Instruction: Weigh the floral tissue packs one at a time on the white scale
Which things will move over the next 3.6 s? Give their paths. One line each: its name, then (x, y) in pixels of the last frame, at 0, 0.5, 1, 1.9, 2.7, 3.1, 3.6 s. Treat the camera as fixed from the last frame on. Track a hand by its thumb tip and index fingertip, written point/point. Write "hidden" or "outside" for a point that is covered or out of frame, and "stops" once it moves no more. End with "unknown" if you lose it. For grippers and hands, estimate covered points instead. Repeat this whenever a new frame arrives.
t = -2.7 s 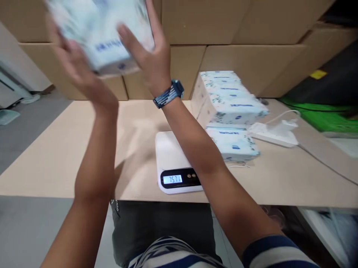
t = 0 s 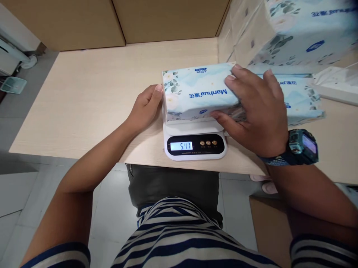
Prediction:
left hand: (162, 84)/(166, 100) (156, 79)/(161, 92) (149, 76)/(158, 84) (118, 85)/(135, 53) (163, 131)/(156, 61) (166, 132)/(151, 61) (173, 132)/(153, 64)
right hand: (211, 113)/(217, 78) (217, 114)/(227, 76) unknown

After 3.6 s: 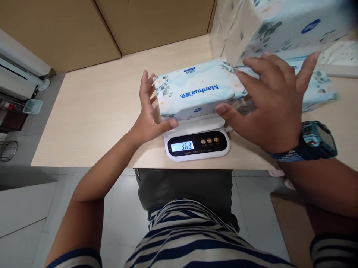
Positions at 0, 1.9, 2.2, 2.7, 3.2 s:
blue floral tissue pack: (199, 91) (176, 88) (187, 63) (332, 25) (309, 50)
left hand: (171, 133)/(144, 70) (152, 101)/(129, 69) (149, 89)/(114, 36) (307, 81)/outside (276, 86)/(249, 32)
right hand: (214, 107)/(226, 77) (235, 114)/outside (255, 108)/outside unknown

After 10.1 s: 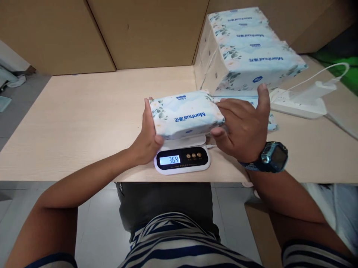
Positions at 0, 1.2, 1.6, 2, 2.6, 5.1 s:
blue floral tissue pack: (186, 116) (106, 81) (113, 79) (112, 75) (103, 72) (124, 64)
blue floral tissue pack: (255, 108) (255, 108) (255, 108) (255, 108) (255, 108) (177, 118)
right hand: (213, 130)/(204, 112) (114, 86)/(118, 68) (134, 85)/(126, 70) (125, 81)/(124, 68) (126, 87)/(115, 62) (187, 140)/(199, 94)

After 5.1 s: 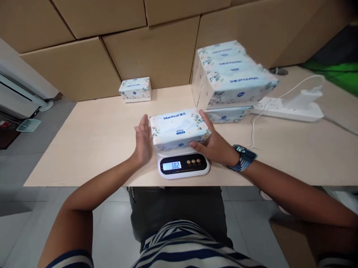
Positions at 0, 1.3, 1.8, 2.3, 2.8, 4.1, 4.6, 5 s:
blue floral tissue pack: (179, 130) (181, 129) (181, 130) (181, 130) (180, 128) (131, 80) (134, 79) (128, 78)
right hand: (187, 147)/(196, 109) (194, 150)/(207, 111) (193, 150)/(207, 110) (204, 146)/(212, 109) (214, 140)/(213, 114) (130, 81)/(141, 66) (135, 88)/(140, 69) (159, 108)/(162, 68)

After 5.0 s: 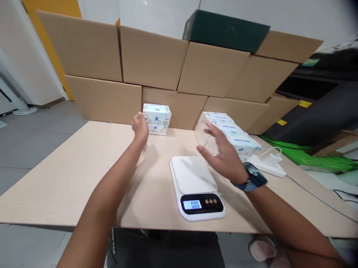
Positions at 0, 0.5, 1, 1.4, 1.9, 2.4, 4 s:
blue floral tissue pack: (245, 145) (245, 145) (243, 133) (200, 166) (197, 164) (197, 164) (209, 163)
left hand: (139, 111)/(141, 113) (229, 125)/(220, 127) (234, 139)/(222, 127) (188, 177)/(181, 164) (178, 146)/(191, 148) (180, 149)/(188, 150) (191, 162)/(185, 147)
right hand: (197, 146)/(205, 120) (308, 147)/(284, 136) (293, 164)/(266, 134) (232, 170)/(227, 150) (232, 157)/(215, 150) (219, 167)/(215, 152) (256, 162)/(224, 148)

